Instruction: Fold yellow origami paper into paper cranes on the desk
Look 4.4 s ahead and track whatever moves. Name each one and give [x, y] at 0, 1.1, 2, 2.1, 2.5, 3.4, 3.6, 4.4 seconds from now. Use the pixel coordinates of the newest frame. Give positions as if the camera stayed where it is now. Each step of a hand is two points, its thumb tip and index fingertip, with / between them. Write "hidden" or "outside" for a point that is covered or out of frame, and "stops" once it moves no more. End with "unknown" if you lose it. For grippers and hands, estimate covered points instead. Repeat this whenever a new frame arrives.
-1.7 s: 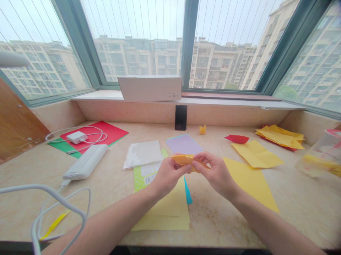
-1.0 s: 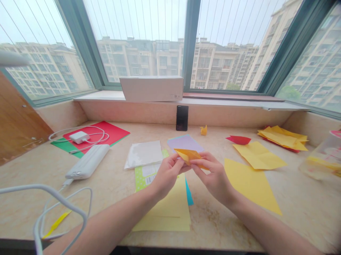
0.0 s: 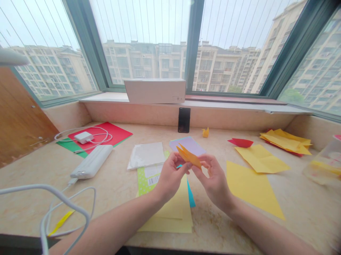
partly folded yellow origami paper: [190, 157] [195, 162] [188, 155] [192, 161] [193, 162] [187, 164] [186, 165] [190, 173]
left hand: [194, 162]/[190, 159] [197, 166]/[200, 164] [195, 163]/[194, 162] [195, 163]/[195, 162] [195, 163]/[195, 163] [189, 157]/[190, 161] [189, 156]/[190, 158] [196, 168]/[193, 176]
right hand: [194, 167]/[197, 159] [195, 165]/[198, 157] [194, 166]/[191, 164] [196, 163]/[192, 165] [197, 161]/[192, 156] [194, 173]/[187, 169] [193, 179]/[185, 170] [199, 187]/[194, 190]

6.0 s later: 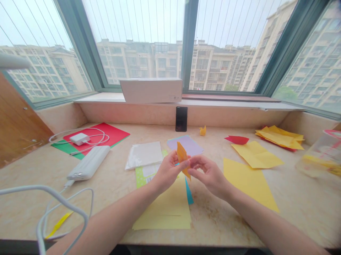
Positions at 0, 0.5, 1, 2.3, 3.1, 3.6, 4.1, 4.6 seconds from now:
partly folded yellow origami paper: [183, 158] [189, 157] [189, 158] [187, 159] [194, 159] [192, 161] [192, 164] [190, 160]
left hand: [192, 161]/[190, 157] [191, 162]/[189, 160] [189, 160]/[187, 157] [191, 161]/[185, 164] [193, 164]/[187, 147] [192, 162]/[195, 167] [197, 168]/[197, 169] [197, 168]/[198, 161]
right hand: [189, 169]/[188, 164] [193, 163]/[193, 156] [193, 164]/[191, 159] [190, 165]/[193, 157] [198, 156]/[197, 156] [196, 159]/[195, 159] [196, 160]/[194, 161] [194, 163]/[193, 150]

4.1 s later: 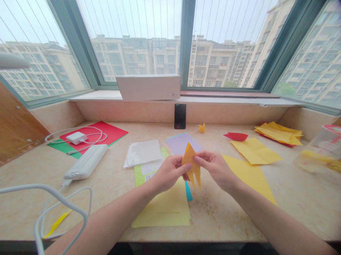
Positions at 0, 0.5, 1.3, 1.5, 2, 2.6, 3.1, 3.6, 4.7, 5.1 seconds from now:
partly folded yellow origami paper: [191, 161] [189, 158] [190, 158] [191, 157] [192, 161] [195, 165] [191, 158] [192, 156] [186, 150] [189, 150]
left hand: [195, 165]/[195, 167] [196, 165]/[196, 159] [187, 155]/[192, 164] [192, 163]/[192, 163] [191, 162]/[187, 150] [192, 162]/[190, 167] [187, 155]/[186, 158] [187, 156]/[188, 151] [189, 160]/[187, 158] [188, 154]/[186, 154]
right hand: [194, 158]/[192, 159] [192, 161]/[192, 148] [195, 162]/[189, 162] [194, 162]/[191, 152] [191, 163]/[185, 165] [194, 159]/[194, 160] [196, 159]/[192, 150] [198, 155]/[196, 149] [193, 161]/[187, 157] [194, 157]/[191, 148]

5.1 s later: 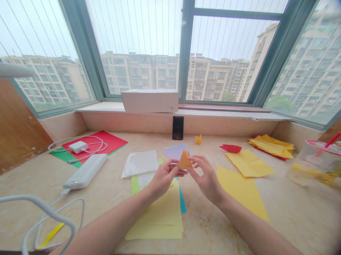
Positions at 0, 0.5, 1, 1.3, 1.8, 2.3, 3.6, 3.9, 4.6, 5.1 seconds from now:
partly folded yellow origami paper: [185, 161] [182, 161] [180, 165] [182, 165] [183, 163] [184, 165] [181, 172] [180, 171] [181, 166] [182, 166]
left hand: [183, 165]/[182, 165] [182, 166]/[177, 160] [186, 172]/[182, 168] [186, 177]/[184, 170] [185, 172]/[186, 167] [186, 172]/[186, 173] [185, 169]/[186, 171] [181, 165]/[181, 169] [185, 169]/[183, 166] [184, 168]/[183, 162]
right hand: [189, 168]/[187, 159] [186, 169]/[185, 161] [185, 176]/[181, 169] [186, 175]/[183, 171] [190, 171]/[186, 166] [187, 176]/[187, 165] [186, 177]/[187, 174] [186, 179]/[184, 170] [186, 176]/[184, 171] [188, 173]/[186, 169]

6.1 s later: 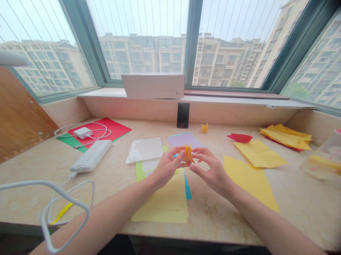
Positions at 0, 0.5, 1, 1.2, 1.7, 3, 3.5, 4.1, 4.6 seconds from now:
partly folded yellow origami paper: [188, 155] [188, 156] [189, 157] [188, 156] [199, 152] [188, 158] [188, 160] [190, 155] [189, 162]
left hand: [186, 152]/[190, 151] [187, 152]/[190, 153] [188, 155]/[185, 145] [186, 153]/[183, 142] [190, 160]/[191, 168] [191, 158]/[193, 156] [191, 156]/[192, 161] [190, 158]/[195, 154] [192, 165]/[187, 153]
right hand: [190, 166]/[187, 158] [195, 160]/[191, 156] [192, 165]/[190, 148] [193, 164]/[190, 154] [200, 153]/[199, 153] [193, 162]/[188, 156] [192, 165]/[187, 160] [196, 156]/[191, 158] [188, 171]/[188, 151]

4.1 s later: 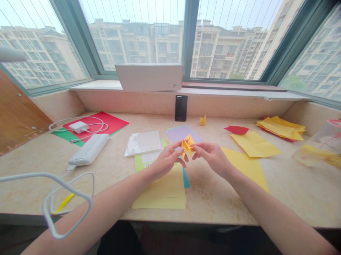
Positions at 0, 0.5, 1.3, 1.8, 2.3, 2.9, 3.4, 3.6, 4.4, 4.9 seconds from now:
partly folded yellow origami paper: [187, 147] [186, 153] [180, 151] [180, 147] hidden hidden hidden hidden [175, 153] [177, 151]
small finished yellow paper crane: [202, 121] [202, 121] [202, 121] [196, 119] [187, 145] [191, 145] [191, 142] [192, 142] [210, 136] [208, 127]
left hand: [187, 149]/[192, 145] [189, 156]/[185, 145] [183, 148]/[182, 143] [177, 151]/[181, 141] [192, 153]/[192, 147] [190, 149]/[193, 154] [191, 150]/[193, 151] [190, 149]/[191, 147] [171, 138]/[171, 140] [174, 154]/[175, 148]
right hand: [193, 148]/[189, 150] [186, 161]/[185, 143] [202, 127]/[199, 129] [196, 120]/[196, 120] [196, 151]/[190, 149] [199, 152]/[194, 149] [199, 150]/[197, 148] [204, 150]/[196, 148] [210, 138]/[208, 141] [207, 127]/[208, 124]

